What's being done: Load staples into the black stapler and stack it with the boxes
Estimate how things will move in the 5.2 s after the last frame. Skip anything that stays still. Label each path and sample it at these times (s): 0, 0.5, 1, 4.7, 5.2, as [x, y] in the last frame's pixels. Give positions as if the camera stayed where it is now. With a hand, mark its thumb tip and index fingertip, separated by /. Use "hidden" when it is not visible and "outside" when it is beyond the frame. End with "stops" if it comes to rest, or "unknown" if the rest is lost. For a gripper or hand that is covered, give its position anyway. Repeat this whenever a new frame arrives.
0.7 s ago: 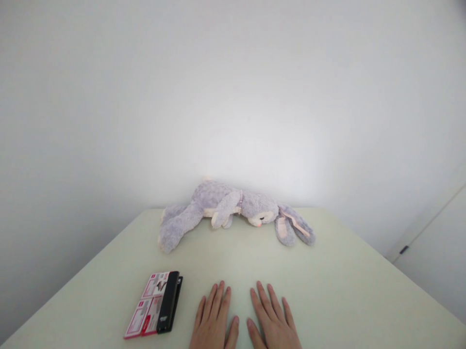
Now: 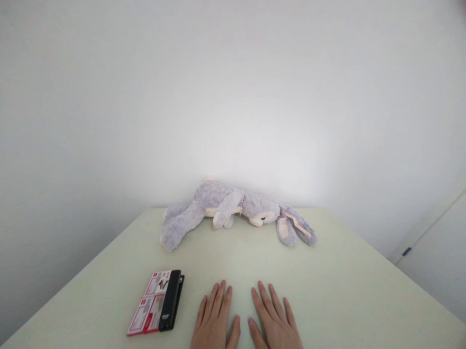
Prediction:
red and white staple box: [154, 313] [154, 313] [154, 313] [250, 336] [245, 339]
right hand: [250, 318]/[252, 290] [251, 318]/[252, 290] [252, 318]/[251, 291] [254, 326]/[266, 340] [261, 328]/[256, 333]

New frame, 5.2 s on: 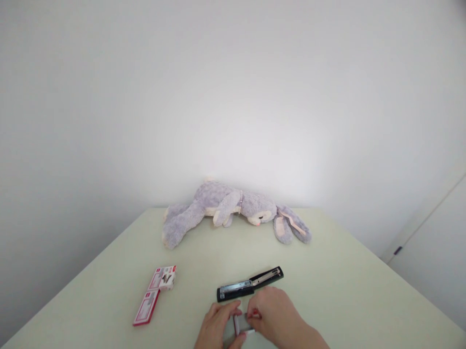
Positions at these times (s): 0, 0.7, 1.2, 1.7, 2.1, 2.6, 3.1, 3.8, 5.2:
black stapler: [250, 285] [250, 285] [251, 285] [258, 293] [256, 295] [259, 296] [241, 297] [274, 289] [248, 302]
red and white staple box: [244, 325] [260, 317] [255, 319] [255, 319] [255, 319] [255, 319] [255, 319] [231, 312] [237, 321]
pink-bordered staple box: [146, 306] [146, 306] [146, 306] [146, 306] [146, 306] [146, 306] [146, 306] [146, 306] [193, 326]
silver strip of staples: hidden hidden [256, 316] [241, 299] [239, 300] [240, 299] hidden hidden hidden
left hand: [235, 337]/[241, 303] [235, 322]/[237, 304] [225, 304]/[225, 291] [236, 316]/[236, 302] [235, 316]/[235, 301] [236, 313]/[236, 300] [236, 315]/[235, 300] [223, 335]/[243, 293] [190, 347]/[197, 309]
right hand: [258, 316]/[253, 320] [277, 320]/[266, 305] [259, 330]/[253, 317] [246, 302]/[240, 302] [250, 297]/[246, 297] [279, 290]/[275, 286] [243, 305]/[243, 301] [268, 282]/[267, 279] [246, 296]/[243, 292]

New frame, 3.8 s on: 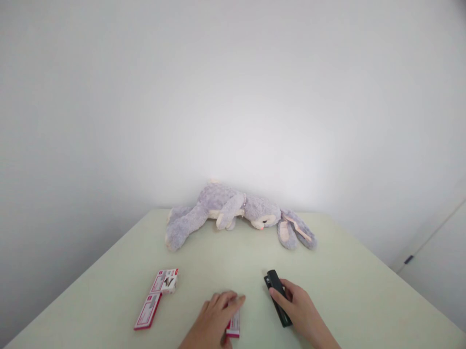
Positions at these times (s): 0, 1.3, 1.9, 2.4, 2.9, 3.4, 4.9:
black stapler: [279, 298] [251, 310] stops
red and white staple box: [234, 321] [242, 333] [242, 333] [242, 333] [242, 333] hidden hidden
pink-bordered staple box: [147, 311] [194, 333] [240, 320] [240, 320] [240, 320] hidden hidden
pink-bordered staple box: [158, 281] [158, 281] [158, 281] [160, 284] [211, 323] [240, 320] [240, 319]
small white staple remover box: [170, 281] [170, 281] [170, 281] [170, 281] [170, 281] [170, 281] [240, 290]
left hand: [225, 344]/[247, 300] outside/[199, 315] [240, 328]/[238, 291] [160, 289]/[168, 265] [205, 345]/[212, 295] [242, 345]/[250, 292] [236, 285]/[240, 292]
right hand: [272, 290]/[271, 287] [249, 304]/[246, 299] [250, 306]/[247, 300] [250, 307]/[246, 300] [250, 306]/[246, 300] [252, 305]/[248, 295] [250, 348]/[251, 300]

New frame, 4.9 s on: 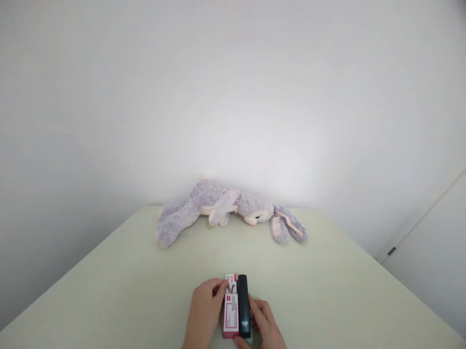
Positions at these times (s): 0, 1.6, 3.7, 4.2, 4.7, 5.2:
black stapler: [244, 305] [320, 291] stops
pink-bordered staple box: [231, 313] [313, 299] stops
small white staple remover box: [231, 285] [298, 275] stops
left hand: [227, 280]/[231, 286] [215, 314]/[216, 289] [225, 307]/[228, 284] [218, 308]/[215, 282] stops
right hand: [240, 340]/[243, 294] [240, 312]/[239, 286] [241, 312]/[241, 285] stops

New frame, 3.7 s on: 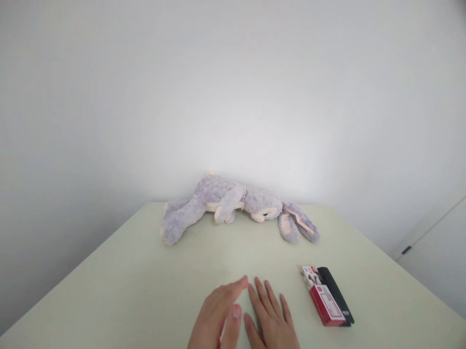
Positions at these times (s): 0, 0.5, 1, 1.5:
left hand: [234, 314]/[237, 287] [226, 310]/[222, 282] stops

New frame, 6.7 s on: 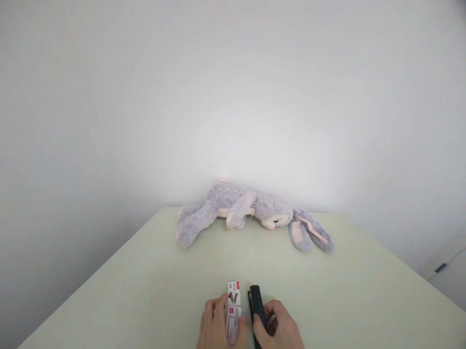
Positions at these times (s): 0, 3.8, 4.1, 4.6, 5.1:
black stapler: [257, 314] hidden [275, 322] [279, 320] [283, 317]
pink-bordered staple box: [233, 323] [211, 282] stops
small white staple remover box: [234, 294] [237, 280] stops
right hand: [255, 315]/[261, 320] [241, 318]/[238, 320] [245, 332]/[237, 325] [238, 325]/[227, 325] [245, 328]/[239, 331]

